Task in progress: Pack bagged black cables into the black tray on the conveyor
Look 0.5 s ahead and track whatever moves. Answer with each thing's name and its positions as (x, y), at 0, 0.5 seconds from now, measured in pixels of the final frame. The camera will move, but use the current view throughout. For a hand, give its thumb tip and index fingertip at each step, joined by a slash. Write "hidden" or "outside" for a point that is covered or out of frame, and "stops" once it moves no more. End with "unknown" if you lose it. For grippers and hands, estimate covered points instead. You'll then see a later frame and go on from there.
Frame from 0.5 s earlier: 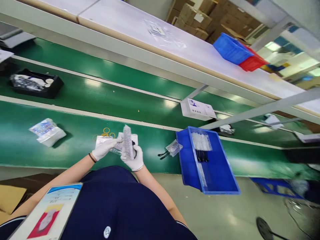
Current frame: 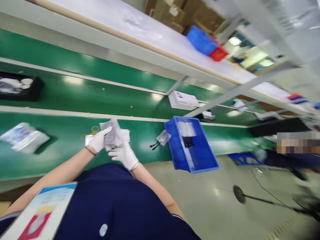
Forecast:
left hand: (113, 128)/(114, 128) (120, 132)/(121, 132)
right hand: (123, 138)/(112, 148) (119, 141)/(121, 142)

